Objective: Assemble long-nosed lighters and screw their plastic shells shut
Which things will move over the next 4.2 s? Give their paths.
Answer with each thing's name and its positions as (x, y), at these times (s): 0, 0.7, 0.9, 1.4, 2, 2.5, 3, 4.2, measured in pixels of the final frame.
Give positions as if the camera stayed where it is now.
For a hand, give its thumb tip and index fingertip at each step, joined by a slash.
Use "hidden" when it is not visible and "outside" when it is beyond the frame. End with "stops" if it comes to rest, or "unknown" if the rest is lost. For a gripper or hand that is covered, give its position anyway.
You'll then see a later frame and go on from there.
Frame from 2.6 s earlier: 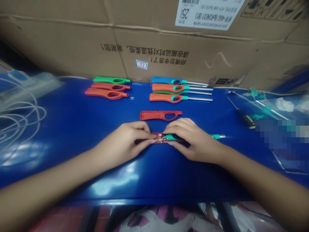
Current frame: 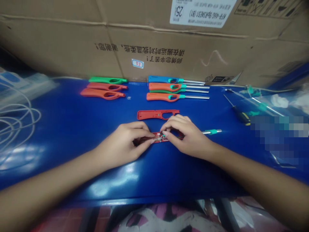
red plastic shell half: (158, 115) (158, 115) (158, 115) (158, 115) (158, 115) (158, 115) (164, 118) (162, 132)
left hand: (154, 141)/(159, 139) (153, 144)/(166, 138) (150, 141)/(165, 135) (148, 139)/(166, 135) (146, 140)/(165, 135) (148, 139)/(163, 135) (150, 139)/(163, 136) (150, 140)/(156, 131)
right hand: (166, 132)/(163, 133) (170, 134)/(174, 137) (175, 127)/(178, 131) (176, 131)/(178, 133) (172, 133)/(178, 133) (175, 132)/(178, 132) (182, 123)/(177, 122) (171, 137)/(166, 127)

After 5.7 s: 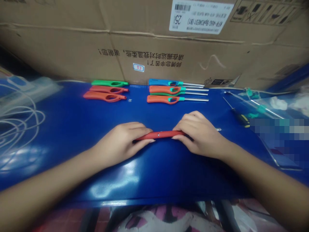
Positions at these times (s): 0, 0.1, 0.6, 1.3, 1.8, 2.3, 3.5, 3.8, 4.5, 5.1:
red long-nosed lighter with green trigger: (165, 135) (165, 135) (167, 123) (166, 141) (166, 129) (165, 130) (160, 133) (160, 132) (160, 136) (167, 121)
red plastic shell half: (161, 135) (161, 136) (162, 125) (161, 143) (161, 131) (160, 130) (154, 133) (153, 134) (153, 138) (158, 122)
left hand: (154, 142)/(157, 136) (154, 143)/(157, 136) (149, 129)/(149, 125) (156, 148)/(160, 139) (150, 139)/(154, 129) (149, 137)/(155, 128) (151, 138)/(151, 138) (155, 137)/(146, 149) (155, 143)/(148, 150) (150, 131)/(153, 122)
right hand: (174, 136)/(175, 134) (174, 136)/(175, 135) (179, 125)/(178, 122) (173, 143)/(168, 136) (175, 133)/(175, 130) (176, 130)/(177, 129) (176, 133)/(173, 130) (176, 134)/(174, 131) (177, 138)/(174, 135) (184, 120)/(181, 118)

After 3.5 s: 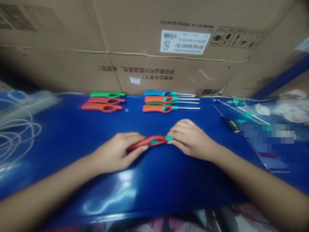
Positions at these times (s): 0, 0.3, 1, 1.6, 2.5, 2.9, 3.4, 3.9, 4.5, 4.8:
red long-nosed lighter with green trigger: (155, 141) (155, 141) (156, 145) (162, 130) (161, 139) (164, 137) (165, 136) (170, 139) (172, 139) (172, 141)
red plastic shell half: (150, 142) (148, 143) (149, 146) (153, 131) (153, 140) (155, 136) (158, 136) (162, 139) (164, 140) (165, 142)
black and yellow screwdriver: (229, 123) (229, 123) (229, 123) (229, 123) (229, 123) (229, 123) (223, 115) (228, 113) (186, 119) (188, 119)
left hand: (147, 147)/(147, 147) (151, 146)/(142, 158) (151, 152)/(144, 159) (146, 140)/(149, 131) (148, 148)/(150, 143) (146, 143)/(149, 133) (148, 141)/(148, 132) (147, 145)/(153, 135) (150, 147)/(155, 137) (151, 151)/(155, 135)
right hand: (171, 141)/(168, 137) (171, 142)/(169, 139) (171, 146)/(169, 143) (177, 129)/(175, 127) (174, 137)/(172, 135) (175, 137)/(181, 136) (218, 113)/(224, 114) (222, 112)/(224, 114) (193, 108)/(190, 110) (190, 108)/(189, 109)

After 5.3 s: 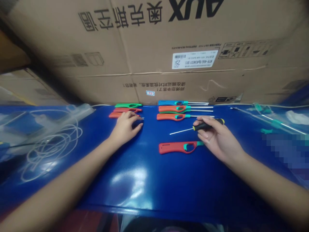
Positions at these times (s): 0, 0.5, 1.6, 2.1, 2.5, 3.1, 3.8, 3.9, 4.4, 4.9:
black and yellow screwdriver: (201, 126) (200, 127) (186, 133) (185, 132) (189, 133) (195, 136) (193, 146) (192, 152) (166, 140) (165, 137)
tiny metal screw: hidden (142, 120) (156, 132) (156, 132) (161, 137) (165, 149) (168, 158) (168, 165) (164, 165) hidden
left hand: (142, 124)/(142, 120) (143, 124)/(143, 123) (155, 130)/(156, 131) (155, 130)/(157, 132) (157, 131)/(160, 133) (167, 152)/(168, 150) (167, 161)/(170, 161) (168, 167)/(170, 169) (169, 168)/(169, 169) (163, 156)/(166, 141)
right hand: (202, 118)/(200, 119) (202, 118)/(203, 122) (189, 133)/(186, 133) (189, 132)/(187, 133) (193, 129)/(190, 133) (200, 125)/(196, 134) (196, 140)/(194, 146) (193, 148)/(191, 148) (174, 144)/(170, 111) (172, 139)/(175, 113)

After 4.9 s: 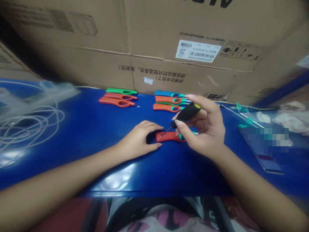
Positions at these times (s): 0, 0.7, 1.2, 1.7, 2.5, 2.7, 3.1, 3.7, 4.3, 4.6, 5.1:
red long-nosed lighter with green trigger: (176, 137) (176, 137) (175, 138) (184, 139) (190, 138) (190, 138) (190, 138) (189, 138) (190, 138) (183, 140) (190, 138)
red plastic shell half: (172, 137) (172, 137) (172, 138) (179, 139) (186, 138) (186, 138) (186, 139) (186, 139) (186, 138) (181, 140) (186, 138)
black and yellow screwdriver: (181, 119) (179, 121) (177, 121) (181, 118) (194, 118) (188, 119) (192, 121) (190, 118) (193, 122) (198, 122) (193, 120)
left hand: (160, 144)/(164, 130) (163, 145)/(166, 135) (163, 145)/(167, 137) (171, 148)/(173, 137) (176, 147)/(181, 137) stops
right hand: (177, 125)/(187, 97) (176, 130)/(183, 104) (175, 130)/(180, 101) (182, 123)/(174, 102) (191, 120)/(188, 104) (194, 120)/(184, 105) (191, 123)/(186, 110) (197, 116)/(185, 102) (192, 119)/(184, 112) (189, 125)/(186, 106) (196, 119)/(186, 103)

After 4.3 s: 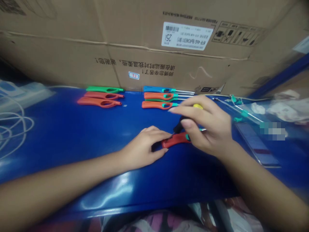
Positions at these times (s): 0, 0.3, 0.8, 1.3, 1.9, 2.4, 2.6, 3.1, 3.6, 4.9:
red long-nosed lighter with green trigger: (182, 138) (175, 141) (183, 138) stops
black and yellow screwdriver: (182, 125) (186, 127) (181, 123) (179, 127) (177, 121) (180, 124) (176, 122) (181, 126) (176, 124) (179, 126)
right hand: (180, 122)/(170, 113) (176, 130)/(170, 107) (185, 121)/(171, 101) (181, 128)/(170, 115) (182, 121)/(170, 104) (179, 124)/(172, 111) (182, 122)/(169, 106) (177, 127)/(171, 115) (177, 128)/(167, 110) (181, 126)/(171, 117)

